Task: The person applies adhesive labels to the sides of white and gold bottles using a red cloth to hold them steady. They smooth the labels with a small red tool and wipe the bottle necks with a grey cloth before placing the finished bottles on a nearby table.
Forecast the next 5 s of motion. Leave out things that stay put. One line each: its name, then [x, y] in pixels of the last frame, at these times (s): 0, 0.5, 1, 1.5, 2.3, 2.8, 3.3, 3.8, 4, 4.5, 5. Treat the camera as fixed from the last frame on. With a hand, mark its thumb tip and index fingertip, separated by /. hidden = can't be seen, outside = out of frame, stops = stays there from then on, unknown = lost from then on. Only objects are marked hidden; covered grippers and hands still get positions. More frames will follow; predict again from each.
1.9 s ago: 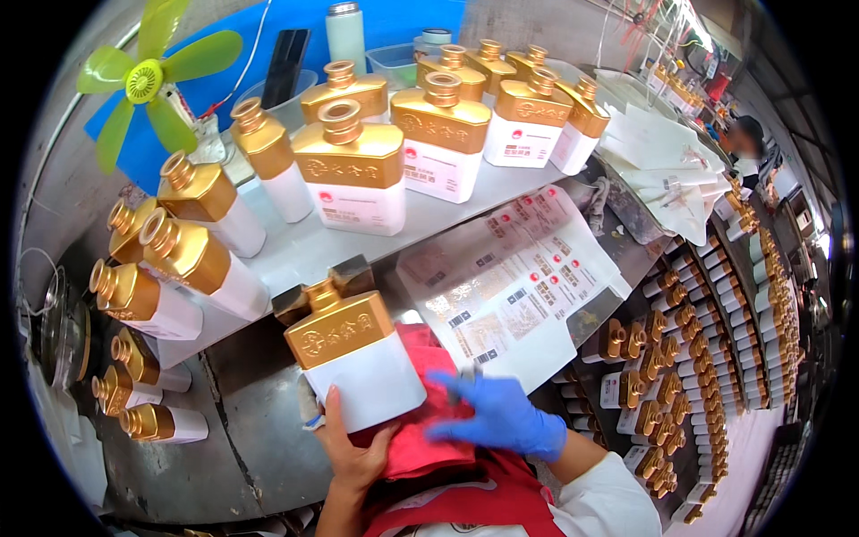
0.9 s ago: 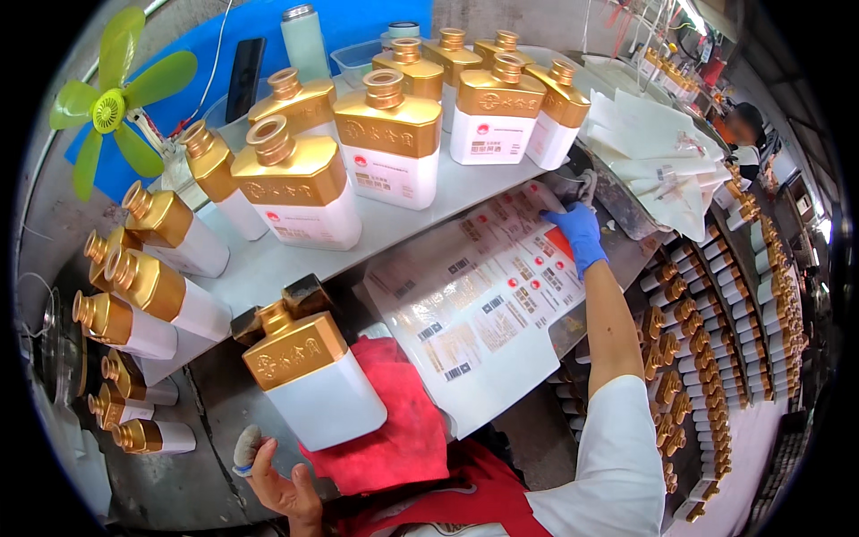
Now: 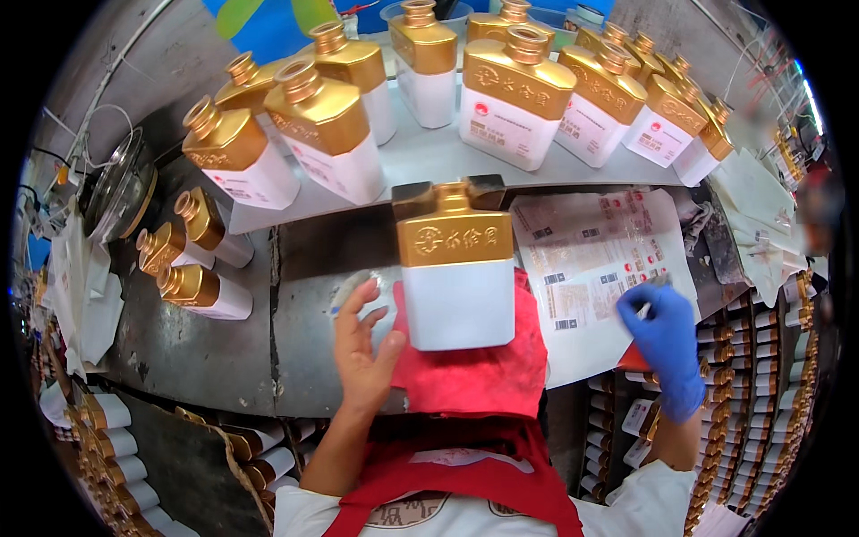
small red scraper: [634, 358] [517, 360] [542, 345] [517, 365] [524, 361] [520, 361] [522, 354] [518, 354] [517, 350] stops
clear label with red logo: [644, 307] [449, 314] [454, 300] [458, 300] [458, 305] [456, 306] [454, 306] stops
left hand: [399, 333]/[368, 286] [449, 304]/[404, 249] [428, 295]/[399, 247] [453, 310]/[399, 247] [424, 306]/[404, 245] [444, 317]/[406, 242] [445, 313]/[406, 241] [440, 293]/[410, 236] [441, 284]/[408, 232] [443, 279]/[404, 232] [445, 277]/[408, 229]
right hand: [625, 307]/[627, 301] [499, 305]/[504, 295] [533, 289]/[537, 267] [487, 310]/[512, 269] [499, 309]/[519, 268] [493, 304]/[519, 264] [494, 300]/[519, 263] [492, 296]/[517, 264] [491, 294]/[517, 262] [487, 290]/[509, 264] [489, 290]/[507, 262]

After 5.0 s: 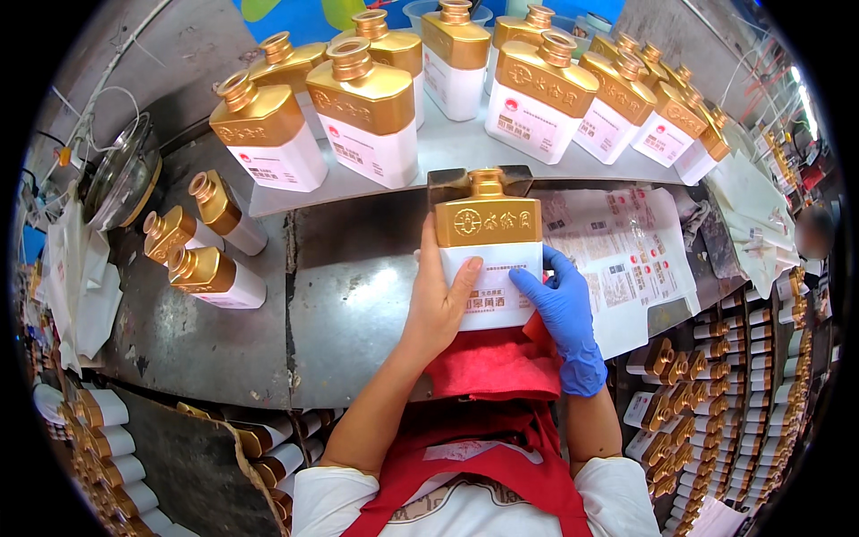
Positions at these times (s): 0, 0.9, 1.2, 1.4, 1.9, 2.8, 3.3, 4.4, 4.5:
small red scraper: [537, 328] [598, 292] [528, 292] [518, 289] [513, 288] [570, 285] [541, 328] [578, 312] [579, 311]
left hand: [477, 260]/[437, 215] [483, 344]/[432, 252] [481, 338]/[430, 254] [481, 335]/[429, 254] [481, 335]/[429, 255] [474, 317]/[422, 243] [483, 268]/[429, 209] [462, 292]/[426, 230] [463, 293]/[427, 230]
right hand: [513, 275]/[526, 251] [617, 285]/[603, 260] [534, 313]/[546, 257] [519, 310]/[526, 259] [515, 308]/[521, 260] [580, 274]/[579, 255] [508, 289]/[539, 247] [540, 271]/[540, 255] [569, 263]/[553, 256]

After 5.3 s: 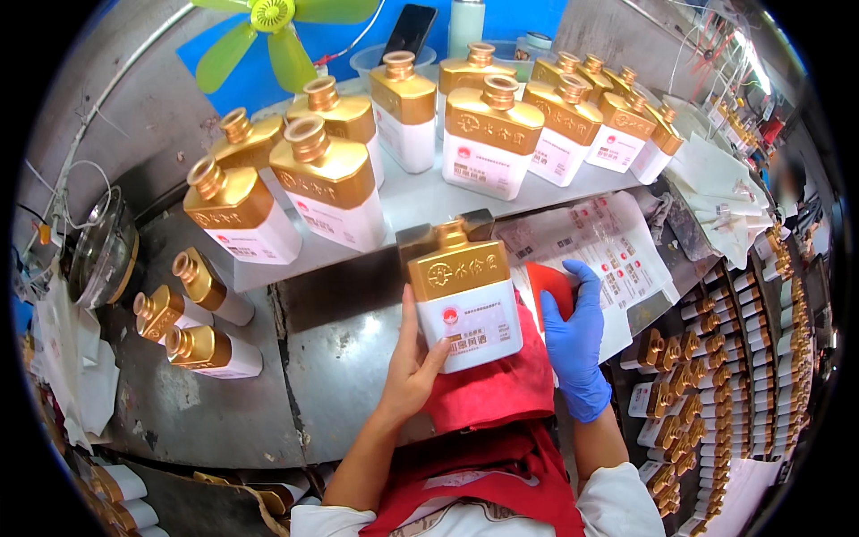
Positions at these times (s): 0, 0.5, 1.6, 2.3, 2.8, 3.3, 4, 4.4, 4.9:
white and gold bottle: [466, 301] [462, 298] [449, 298] [427, 303] [417, 312] [412, 320] [431, 311] [429, 312] [447, 307]
small red scraper: [549, 291] [480, 341] hidden hidden [579, 306] [620, 242] [634, 247] [640, 251] [614, 303]
clear label with red logo: [474, 328] [459, 327] [448, 326] [428, 331] [411, 340] [409, 350] [430, 340] [429, 341] [456, 336]
left hand: [444, 339]/[408, 288] [418, 362]/[409, 315] [487, 392]/[404, 339] [428, 368]/[379, 325] [419, 371]/[375, 336] [413, 376]/[371, 338] [437, 389]/[385, 341] [439, 388]/[385, 338] [432, 354]/[428, 321]
right hand: [541, 297]/[553, 271] [502, 356]/[498, 352] [517, 346]/[509, 324] [503, 350]/[495, 311] [569, 271]/[570, 259] [619, 223]/[634, 225] [630, 225]/[637, 226] [640, 225]/[641, 224] [582, 268]/[578, 265]

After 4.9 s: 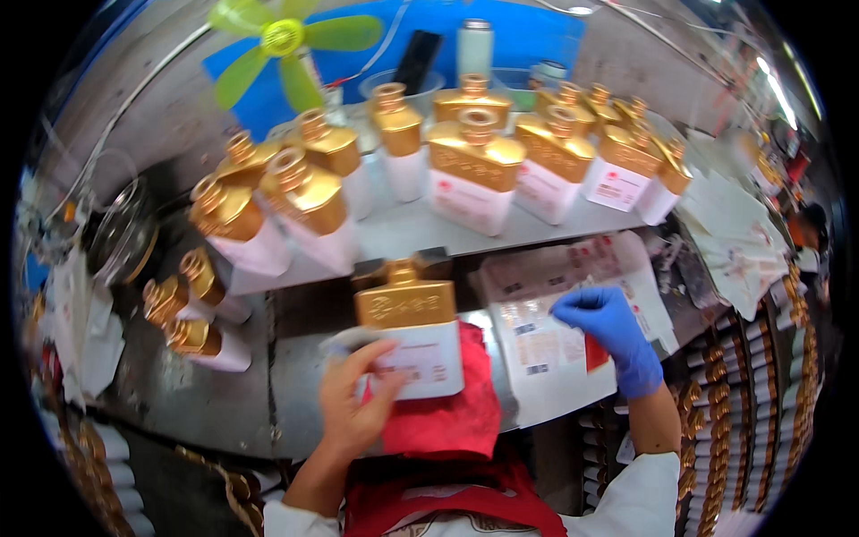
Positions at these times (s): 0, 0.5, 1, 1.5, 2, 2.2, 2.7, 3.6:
small red scraper: [595, 352] [509, 388] [464, 333] stops
thin clear label strip: [548, 313] [428, 339] [411, 286] stops
white and gold bottle: [313, 212] [313, 212] [313, 212] [313, 212] [313, 212] [313, 212] [319, 201] [320, 196]
left hand: [392, 378]/[391, 347] [412, 345]/[414, 339] [390, 291]/[387, 287] [390, 285]/[385, 283] [390, 284]/[386, 282] [389, 282]/[385, 280] [357, 268]/[356, 249] [400, 282]/[404, 268]
right hand: [564, 312]/[562, 308] [454, 341]/[448, 336] [429, 287]/[433, 282] stops

